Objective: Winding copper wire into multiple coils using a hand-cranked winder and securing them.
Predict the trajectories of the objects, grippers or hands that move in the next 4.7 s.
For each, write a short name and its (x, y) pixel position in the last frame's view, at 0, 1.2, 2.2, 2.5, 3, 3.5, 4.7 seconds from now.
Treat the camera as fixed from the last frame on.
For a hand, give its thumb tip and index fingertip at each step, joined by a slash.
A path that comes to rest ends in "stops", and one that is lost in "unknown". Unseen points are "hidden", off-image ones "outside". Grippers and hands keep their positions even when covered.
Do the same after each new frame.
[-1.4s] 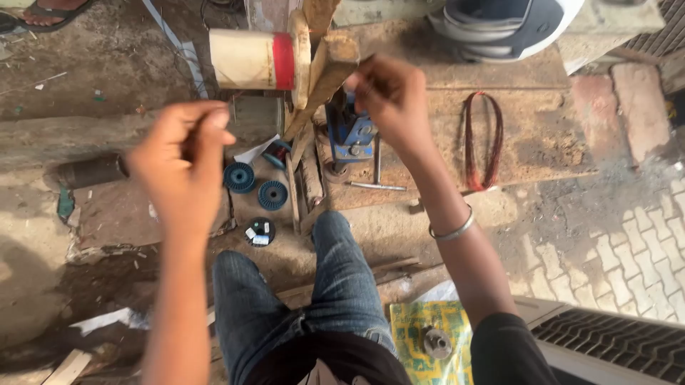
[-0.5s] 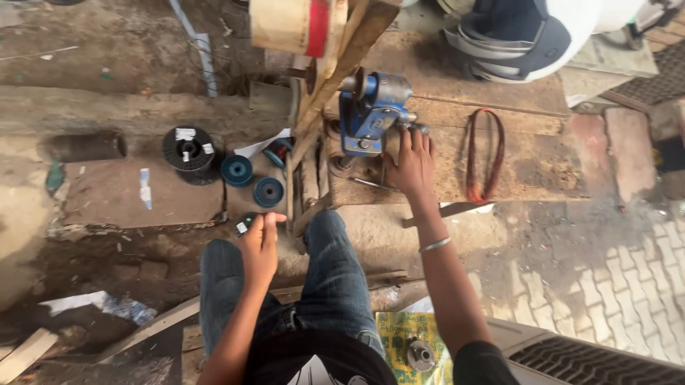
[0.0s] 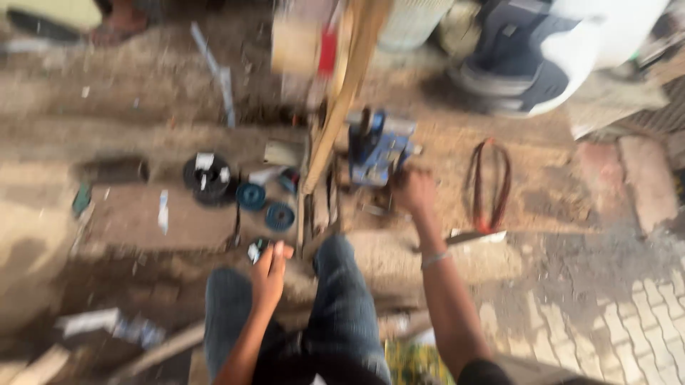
wooden winding frame with bobbins: (342, 86) (338, 126) (334, 128) (330, 130) (333, 125) (331, 128) (329, 109)
crank handle of blue winder: (405, 166) (447, 133) (405, 187) (432, 179) (434, 105) (401, 174) (409, 152)
copper wire coil: hidden (302, 93) (301, 90) (299, 102) (297, 120) hidden hidden
left hand: (280, 243)/(291, 251) (289, 259)/(300, 268) (283, 253)/(293, 269) (285, 255)/(294, 271) (286, 257)/(294, 273) (285, 258)/(292, 275) (283, 257)/(289, 276)
right hand: (391, 172)/(401, 176) (454, 103)/(463, 106) (388, 200)/(409, 192) (428, 181)/(441, 180) (435, 109)/(444, 67) (393, 185)/(399, 169) (390, 160)/(403, 142)

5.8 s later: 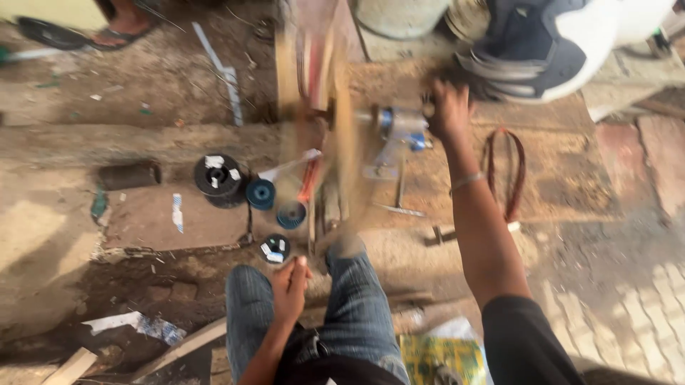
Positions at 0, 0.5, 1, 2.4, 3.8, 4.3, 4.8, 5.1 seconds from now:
wooden winding frame with bobbins: (340, 123) (338, 119) (342, 104) (341, 108) (344, 115) (335, 105) (347, 117) (343, 124)
crank handle of blue winder: (430, 105) (420, 182) (456, 113) (452, 95) (434, 98) (420, 181) (460, 116) (431, 96)
copper wire coil: (311, 118) (302, 114) (308, 109) (322, 97) (324, 111) (318, 101) (329, 112) (305, 112)
right hand: (425, 116)/(429, 84) (410, 194)/(423, 190) (447, 94)/(465, 71) (441, 101)/(458, 71) (431, 113)/(438, 71) (408, 196)/(421, 189) (460, 95)/(462, 94) (427, 116)/(436, 82)

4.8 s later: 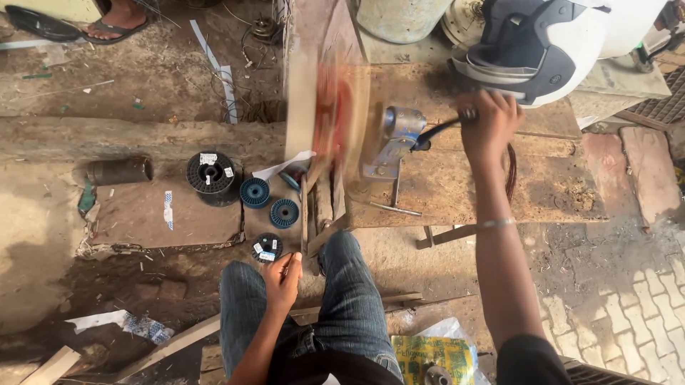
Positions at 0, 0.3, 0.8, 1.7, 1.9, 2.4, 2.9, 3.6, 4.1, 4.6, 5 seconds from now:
wooden winding frame with bobbins: (345, 118) (340, 124) (337, 126) (341, 126) (339, 116) (337, 116) (343, 122) (340, 119) (337, 117) (342, 104) (346, 135)
crank handle of blue winder: (455, 120) (425, 96) (419, 191) (420, 142) (408, 167) (461, 157) (427, 128) (451, 167) (426, 99) (416, 156) (429, 170)
copper wire coil: (326, 112) (303, 111) (302, 113) (302, 114) (321, 116) (318, 109) (311, 100) (316, 113) (305, 101) (312, 94) (310, 128)
left hand: (297, 256)/(298, 274) (297, 254)/(298, 272) (298, 255)/(299, 274) (296, 257)/(295, 276) (297, 255)/(298, 274) (298, 256)/(299, 276) (296, 255)/(296, 274) (299, 254)/(301, 280) (299, 241)/(299, 271) (303, 220)/(302, 250) (286, 214)/(314, 227)
right hand: (455, 99)/(457, 98) (422, 120)/(432, 86) (405, 198)/(419, 190) (399, 151)/(414, 114) (395, 179)/(409, 166) (449, 141)/(464, 129) (422, 128)/(421, 81) (455, 153)/(453, 148) (419, 108)/(428, 77) (401, 166)/(407, 169) (400, 177)/(407, 166)

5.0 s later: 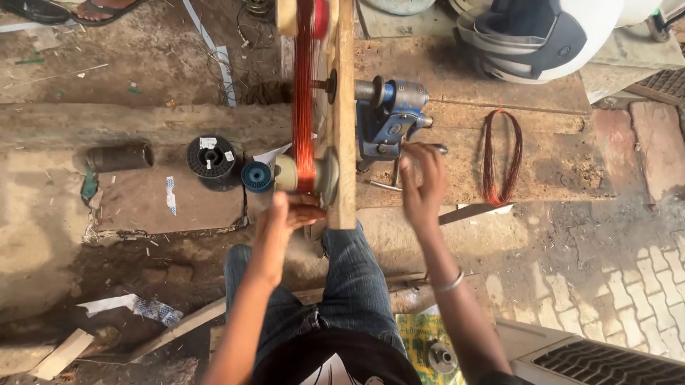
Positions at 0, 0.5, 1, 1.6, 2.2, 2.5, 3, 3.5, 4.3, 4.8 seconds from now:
wooden winding frame with bobbins: (342, 107) (356, 75) (362, 79) (340, 92) (340, 92) (340, 92) (340, 92) (340, 92) (363, 45) (354, 64)
copper wire coil: (305, 102) (313, 61) hidden hidden (314, 73) (314, 72) (313, 68) (311, 62) (310, 50) (313, 31)
left hand: (284, 193)/(313, 206) (279, 201)/(247, 166) (345, 87)/(341, 79) (310, 49)/(313, 39) (299, 58)/(307, 52) (293, 65)/(306, 62) (326, 77)/(310, 75) (411, 91)/(386, 126) (293, 29)/(304, 38) (303, 45)/(310, 58)
right hand: (401, 154)/(408, 143) (356, 99)/(379, 49) outside (351, 32)/(342, 13) (337, 59)/(343, 35) (319, 60)/(311, 58) (377, 94)/(395, 119) (505, 212)/(470, 230) outside (399, 54)/(391, 57)

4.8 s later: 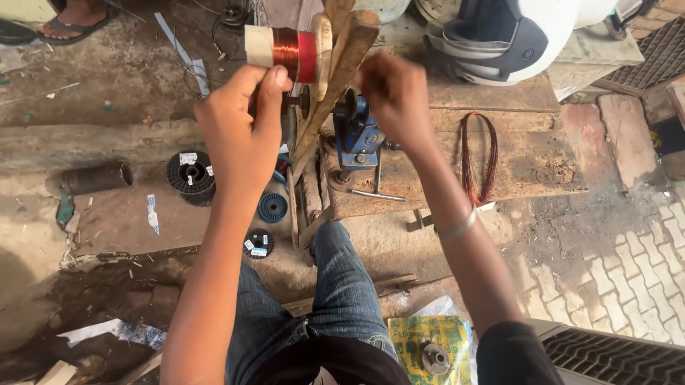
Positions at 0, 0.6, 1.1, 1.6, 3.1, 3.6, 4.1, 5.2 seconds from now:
copper wire coil: (286, 56) (283, 87) (242, 110) (299, 232) (317, 235) (311, 234) (308, 272) (271, 234)
left hand: (277, 70)/(284, 82) (295, 29)/(291, 32) (227, 15)/(224, 42) (296, 187)/(291, 214) (299, 220)/(313, 207) (301, 228)/(306, 224) (297, 229)/(295, 237) (216, 210)/(226, 235)
right hand: (373, 71)/(365, 74) (286, 156)/(274, 159) (253, 150)/(247, 147) (328, 202)/(319, 203) (336, 208)/(322, 205) (321, 220)/(323, 220) (320, 223)/(322, 239) (456, 176)/(466, 176)

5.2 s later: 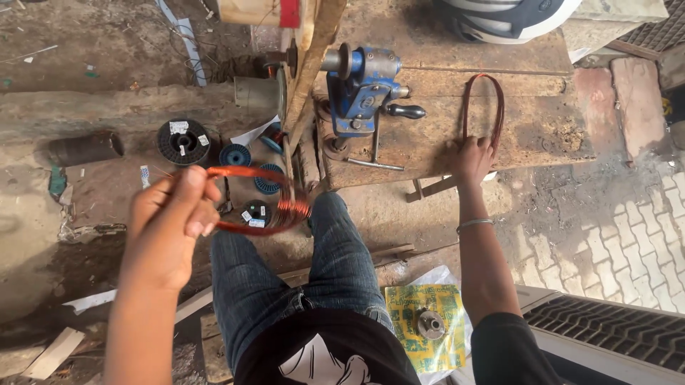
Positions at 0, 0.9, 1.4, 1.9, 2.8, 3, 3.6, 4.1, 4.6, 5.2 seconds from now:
copper wire coil: (483, 115) (308, 182) (282, 180) (311, 181) (308, 187) (307, 183) (245, 182) (243, 192) (242, 198) (245, 214)
copper wire coil: (255, 200) (251, 231) (276, 217) (308, 207) (306, 197) (302, 191) (244, 184) (240, 193) (241, 200) (245, 216)
left hand: (192, 174)/(206, 201) (233, 191)/(245, 184) (248, 122)/(264, 134) (302, 169)/(286, 136) (303, 183)/(298, 144) (301, 183)/(297, 149) (141, 141)/(140, 141) (142, 186)/(149, 183) (133, 203)/(142, 198) (184, 228)/(185, 216)
right hand: (455, 140)/(466, 141) (396, 197)/(392, 198) (362, 173)/(347, 159) (341, 145)/(331, 150) (333, 154)/(330, 155) (326, 151)/(327, 133) (342, 177)/(331, 168) (347, 171)/(326, 150) (359, 164)/(333, 155) (338, 180)/(326, 166)

